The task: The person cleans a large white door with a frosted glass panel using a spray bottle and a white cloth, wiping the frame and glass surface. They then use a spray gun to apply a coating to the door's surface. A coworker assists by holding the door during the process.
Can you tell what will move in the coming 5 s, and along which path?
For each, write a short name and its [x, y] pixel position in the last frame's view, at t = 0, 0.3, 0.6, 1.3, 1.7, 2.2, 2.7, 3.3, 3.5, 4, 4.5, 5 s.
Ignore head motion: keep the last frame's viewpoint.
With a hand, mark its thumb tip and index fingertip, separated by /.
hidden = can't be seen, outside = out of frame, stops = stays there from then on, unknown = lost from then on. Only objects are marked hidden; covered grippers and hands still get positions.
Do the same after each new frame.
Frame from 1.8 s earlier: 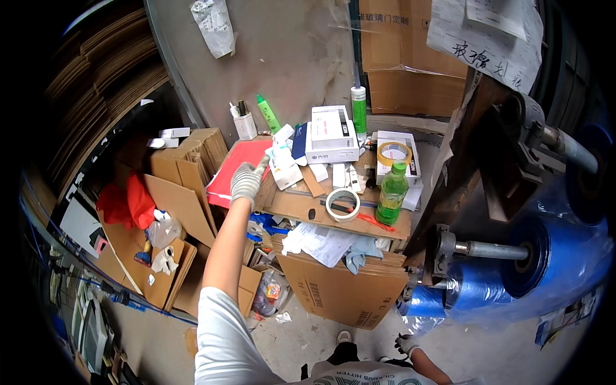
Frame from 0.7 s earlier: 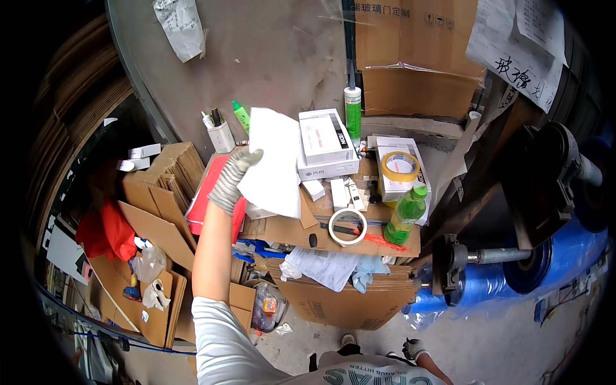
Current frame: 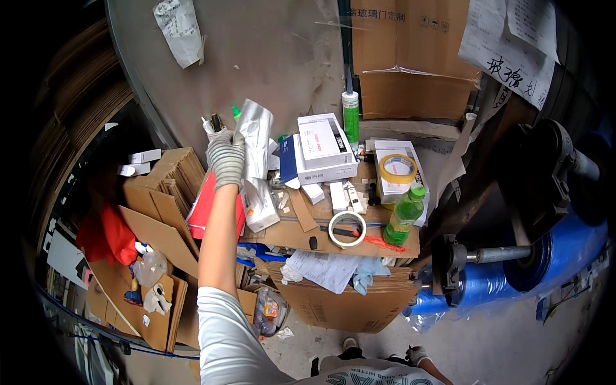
white paper wiping cloth: [254, 144] [251, 183] [329, 316] outside hidden hidden hidden hidden hidden hidden hidden hidden
left hand: [235, 143]/[229, 144] [244, 186]/[226, 164] [326, 323]/[303, 298] outside unknown
right hand: [402, 353]/[402, 354] [395, 332]/[393, 334] [369, 322]/[367, 307] outside unknown

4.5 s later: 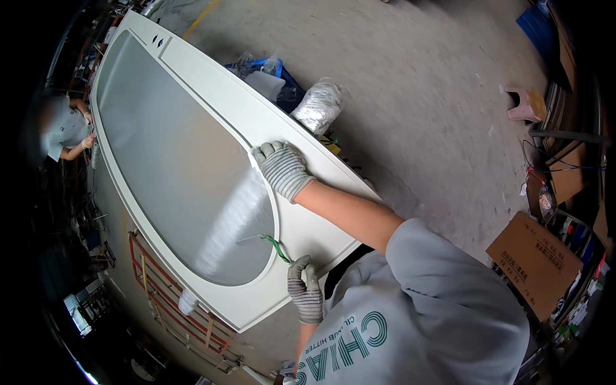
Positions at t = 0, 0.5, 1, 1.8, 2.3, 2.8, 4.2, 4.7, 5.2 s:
white paper wiping cloth: [256, 158] [359, 177] [251, 99] [344, 191] [394, 204] [498, 227] hidden hidden [569, 248]
left hand: [309, 269]/[307, 262] [297, 261]/[299, 254] [341, 234]/[327, 221] [361, 224]/[351, 219] [370, 166]/[366, 154] [508, 199]/[505, 192] unknown
right hand: [268, 165]/[264, 155] [349, 199]/[337, 194] [262, 121]/[262, 114] [350, 197]/[338, 197] [392, 211]/[388, 205] [500, 229]/[495, 222] [554, 254]/[556, 253] [554, 246]/[552, 248] [569, 249]/[569, 247]

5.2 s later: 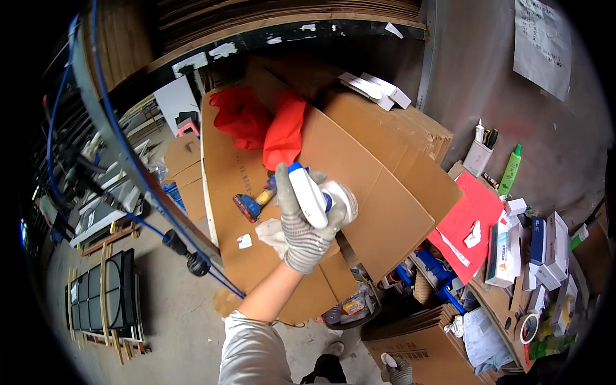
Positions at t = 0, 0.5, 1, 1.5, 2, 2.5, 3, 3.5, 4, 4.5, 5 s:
white paper wiping cloth: [388, 360] outside hidden hidden hidden hidden hidden hidden hidden hidden hidden
spray bottle with white and blue trigger: [325, 200] outside hidden hidden hidden hidden hidden hidden hidden hidden hidden
left hand: [338, 210]/[281, 168] outside unknown
right hand: [387, 364]/[387, 360] outside unknown

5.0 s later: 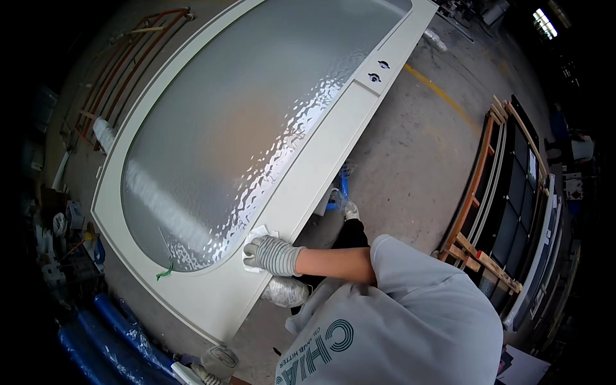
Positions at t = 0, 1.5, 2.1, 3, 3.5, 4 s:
white paper wiping cloth: [257, 246] [400, 53] [371, 53] [384, 59] [414, 31] [402, 55]
spray bottle with white and blue trigger: [207, 365] [353, 154] [384, 131] [369, 75] [377, 55] [400, 46]
left hand: [194, 365]/[179, 366] [347, 140]/[311, 138] [372, 121]/[341, 121] [364, 67]/[332, 59] [375, 51]/[351, 42] [403, 49]/[393, 39]
right hand: [262, 256]/[251, 254] [402, 57]/[397, 50] [372, 51]/[371, 50] [389, 61]/[382, 55] [417, 39]/[415, 39] [402, 51]/[393, 52]

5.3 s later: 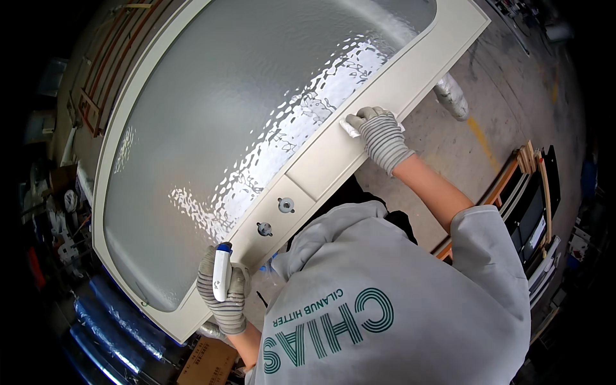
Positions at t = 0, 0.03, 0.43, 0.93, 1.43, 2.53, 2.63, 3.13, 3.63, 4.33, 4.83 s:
white paper wiping cloth: [352, 128] [340, 133] [362, 129] [425, 84] [390, 73] [455, 60] [466, 44] [352, 85] [437, 18] outside outside
spray bottle with white and blue trigger: [229, 275] [229, 275] [225, 274] [213, 250] [281, 176] [313, 81] [318, 74] [277, 131] [207, 249] hidden hidden
left hand: [239, 273]/[216, 249] [239, 271]/[216, 248] [231, 271]/[211, 246] [211, 239]/[192, 216] [257, 168]/[231, 154] [286, 97]/[259, 76] [291, 90]/[265, 67] [265, 156]/[227, 141] [231, 258]/[203, 258] [194, 167]/[170, 173] [196, 88]/[176, 88]
right hand: [360, 130]/[353, 120] [347, 142]/[339, 132] [353, 170]/[348, 168] [429, 88]/[424, 77] [398, 79]/[395, 67] [454, 64]/[449, 58] [469, 47]/[467, 44] [358, 87]/[342, 83] [425, 20]/[426, 19] outside outside

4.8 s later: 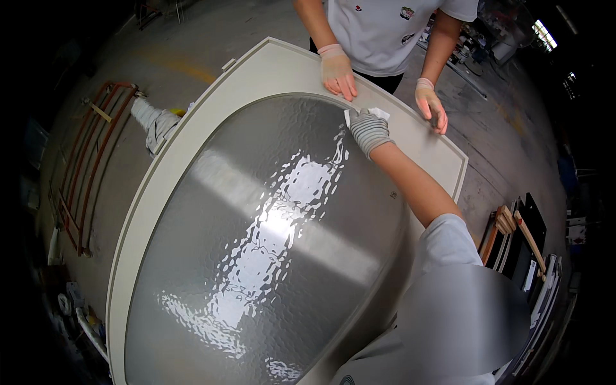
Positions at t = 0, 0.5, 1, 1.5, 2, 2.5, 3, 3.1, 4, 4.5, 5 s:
white paper wiping cloth: [364, 117] [378, 145] [171, 216] [209, 146] [385, 159] [334, 309] outside outside [328, 341] [339, 368] [333, 384]
left hand: outside outside outside outside outside outside outside outside outside [368, 378]/[334, 354] outside
right hand: [356, 125]/[356, 115] [385, 153]/[385, 147] [175, 233]/[169, 231] [214, 161]/[205, 154] [386, 177]/[385, 171] [320, 323]/[313, 315] outside/[287, 372] outside/[297, 374] [335, 339]/[317, 326] [342, 366]/[325, 354] [351, 361]/[344, 344]

